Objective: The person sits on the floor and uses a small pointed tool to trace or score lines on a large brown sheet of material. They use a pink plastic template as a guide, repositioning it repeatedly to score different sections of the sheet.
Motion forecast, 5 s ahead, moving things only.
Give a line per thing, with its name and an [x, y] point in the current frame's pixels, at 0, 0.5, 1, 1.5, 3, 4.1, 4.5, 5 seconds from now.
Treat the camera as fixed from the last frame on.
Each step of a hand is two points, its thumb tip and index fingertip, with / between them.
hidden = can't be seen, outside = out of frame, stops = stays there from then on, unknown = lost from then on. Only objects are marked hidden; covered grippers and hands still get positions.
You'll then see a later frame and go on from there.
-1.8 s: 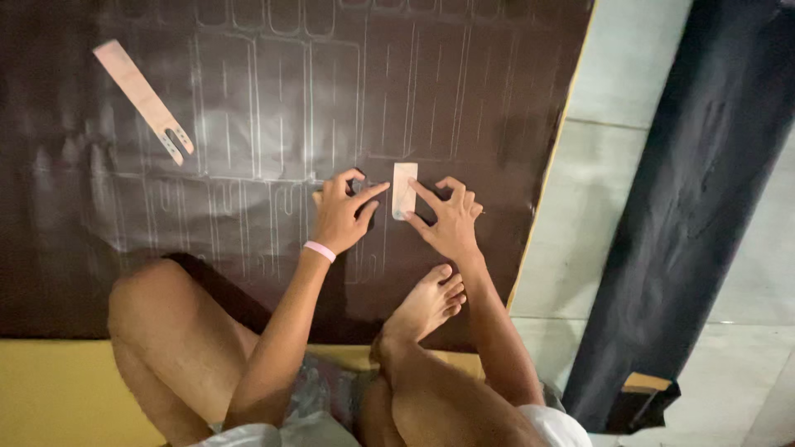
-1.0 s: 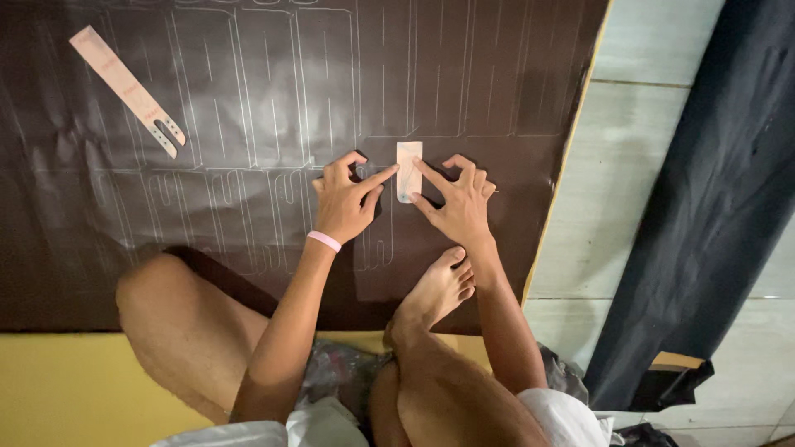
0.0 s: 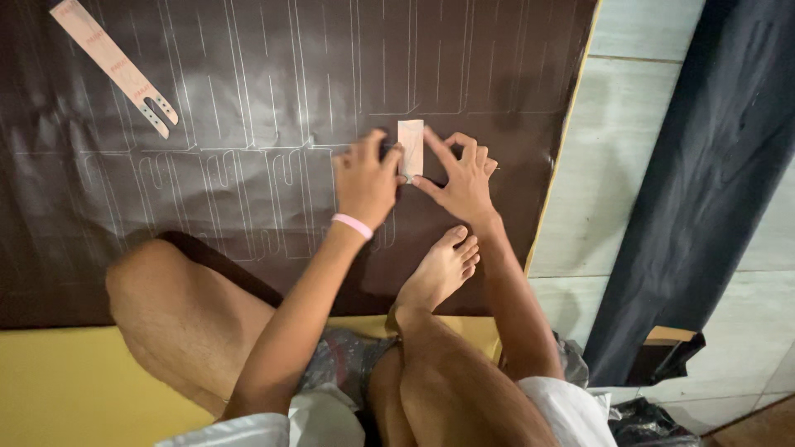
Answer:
small pink rectangular template: [410, 150] [412, 156] [414, 158] [413, 156] [418, 158] [444, 155] stops
thin pointed marking tool: hidden hidden [414, 120] [432, 142] [437, 183] [478, 178] [482, 169] [478, 155]
left hand: [401, 179]/[401, 150] [409, 184]/[424, 153] [411, 182]/[424, 153] [404, 176]/[416, 153] [413, 192]/[423, 155] [438, 190]/[450, 150] [436, 190]/[451, 152] [450, 182]/[461, 163]
right hand: [415, 182]/[429, 137] [423, 195]/[413, 184] [421, 145]/[417, 128] [452, 161]/[439, 145] [456, 190]/[442, 186] [499, 182]/[486, 181] [503, 171]/[490, 169] [456, 171]/[448, 169]

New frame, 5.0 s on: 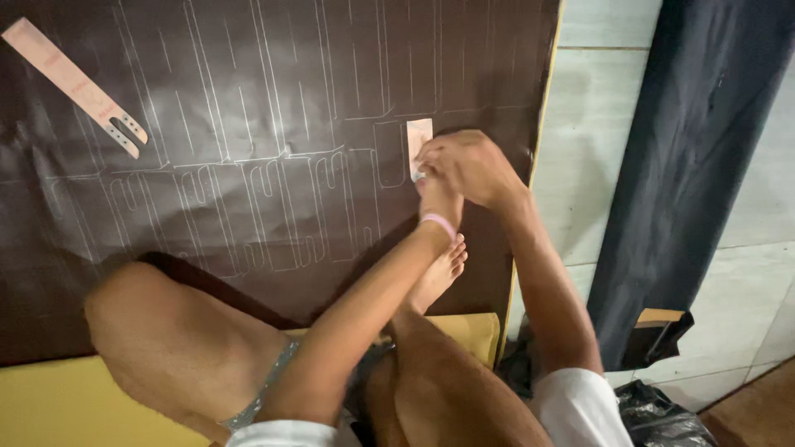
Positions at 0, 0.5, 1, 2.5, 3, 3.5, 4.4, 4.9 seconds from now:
small pink rectangular template: [419, 149] [416, 147] [416, 144] [424, 152] [449, 144] [450, 144] [439, 147] [444, 140]
thin pointed marking tool: [452, 148] [446, 133] [440, 118] [444, 174] [470, 173] [494, 154] [479, 131] [471, 118]
left hand: [428, 177]/[437, 157] [419, 179]/[436, 155] [431, 166]/[427, 154] [421, 188]/[432, 146] [443, 181]/[455, 133] [439, 178]/[451, 140] [443, 177]/[459, 149] [446, 166]/[450, 147]
right hand: [431, 167]/[423, 165] [423, 177]/[413, 168] [461, 120]/[443, 118] [461, 182]/[451, 180] [495, 174]/[482, 173] [511, 156]/[499, 153] [449, 152]/[445, 139] [492, 125]/[478, 120]

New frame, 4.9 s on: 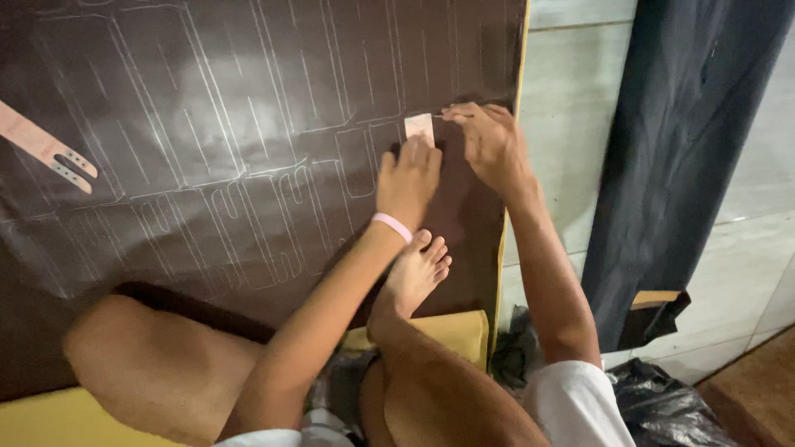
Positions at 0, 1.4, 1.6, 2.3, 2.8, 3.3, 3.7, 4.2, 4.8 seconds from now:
small pink rectangular template: [421, 138] [453, 147] [452, 144] [451, 144] [449, 142] [447, 146] [444, 145] [449, 140] [455, 148]
thin pointed marking tool: [446, 115] [497, 163] hidden hidden hidden hidden [452, 110] [478, 117] [479, 183]
left hand: [425, 165]/[428, 145] [450, 181]/[451, 154] [446, 172]/[448, 144] [426, 167]/[441, 147] [443, 171]/[436, 145] [452, 173]/[457, 157] [450, 169]/[462, 148] [465, 174]/[462, 155] [452, 175]/[460, 152]
right hand: [468, 122]/[453, 118] [499, 163]/[497, 157] [463, 180]/[479, 145] [458, 180]/[468, 149] [462, 176]/[474, 146] [474, 181]/[457, 174] [451, 152]/[452, 124] [501, 133]/[490, 127] [499, 196]/[484, 184]

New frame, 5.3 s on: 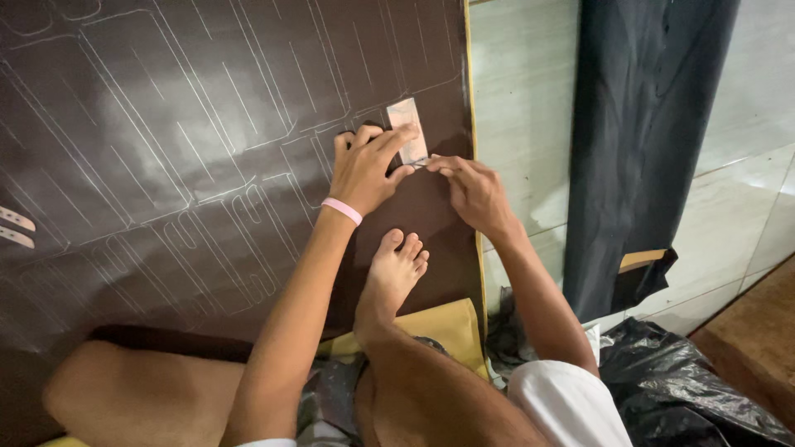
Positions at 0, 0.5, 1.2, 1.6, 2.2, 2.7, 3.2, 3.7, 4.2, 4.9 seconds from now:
small pink rectangular template: [407, 133] [436, 121] [436, 121] [434, 110] [425, 116] [433, 111] [432, 119] [433, 114] [371, 170] [339, 220]
thin pointed marking tool: [426, 163] [493, 144] [482, 147] [496, 118] [476, 96] [459, 78] [446, 158] [461, 146] [462, 181] hidden
left hand: [410, 174]/[414, 133] [438, 159]/[446, 116] [441, 157]/[447, 116] [436, 146]/[445, 122] [452, 164]/[460, 137] [454, 136]/[448, 124] [433, 138]/[440, 119] [435, 154]/[436, 121] [375, 208]/[377, 183] [295, 246]/[290, 232]
right hand: [457, 176]/[437, 164] [529, 149]/[510, 148] [519, 147]/[501, 148] [526, 123]/[509, 122] [435, 137]/[428, 120] [483, 77]/[469, 76] [479, 170]/[456, 159] [483, 148]/[468, 142] [473, 165]/[467, 169] [357, 247]/[352, 207]

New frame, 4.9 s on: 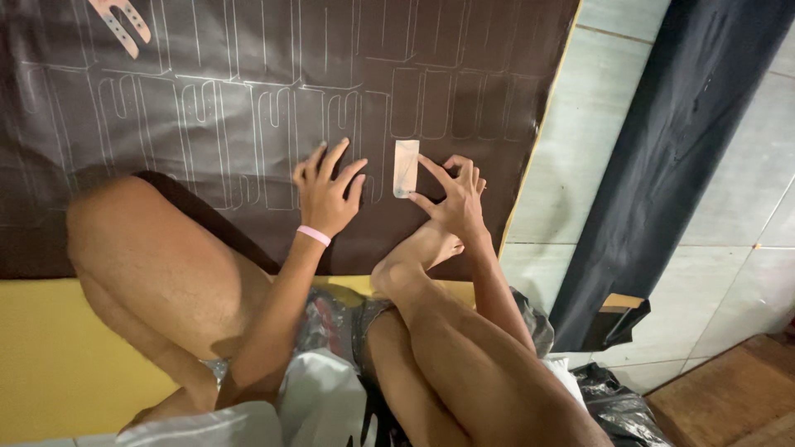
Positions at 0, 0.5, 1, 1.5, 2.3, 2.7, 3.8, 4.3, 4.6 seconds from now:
small pink rectangular template: [405, 169] [398, 169] [397, 166] [395, 164] [399, 175] [399, 176] [399, 172] [399, 173] [427, 173]
thin pointed marking tool: hidden hidden hidden hidden hidden [404, 145] [412, 200] [409, 199] [444, 197]
left hand: [359, 178]/[362, 162] [370, 181]/[376, 168] [371, 186]/[383, 173] [381, 189]/[383, 173] [445, 250]/[450, 220] [392, 198]/[407, 175] [389, 206]/[387, 186] [392, 206]/[399, 171] [420, 205]/[428, 172]
right hand: [410, 199]/[423, 160] [404, 199]/[416, 159] [401, 196]/[413, 156] [402, 197]/[413, 158] [406, 203]/[398, 200] [420, 159]/[414, 154] [439, 217]/[426, 211] [433, 219]/[425, 216] [471, 206]/[460, 199]

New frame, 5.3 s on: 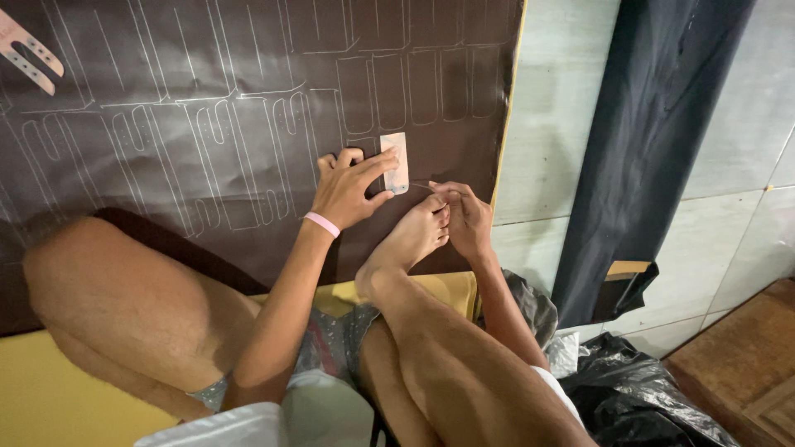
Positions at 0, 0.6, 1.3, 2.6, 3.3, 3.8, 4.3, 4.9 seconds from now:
small pink rectangular template: [395, 163] [394, 164] [400, 161] [398, 161] [400, 160] [422, 157] stops
thin pointed marking tool: [429, 186] [428, 177] hidden [407, 196] [410, 188] [443, 192] [448, 192] hidden
left hand: [392, 197]/[396, 164] [392, 197]/[395, 165] [412, 249]/[443, 216] [393, 182]/[394, 170] [399, 198]/[406, 155] [420, 191]/[428, 147] [419, 191]/[426, 150] [435, 183]/[431, 160]
right hand: [455, 191]/[441, 190] [457, 186]/[442, 182] [409, 191]/[396, 187] [430, 207]/[417, 204] [432, 200]/[422, 196] [470, 194]/[457, 192] [473, 194]/[459, 191] [470, 151]/[455, 150]

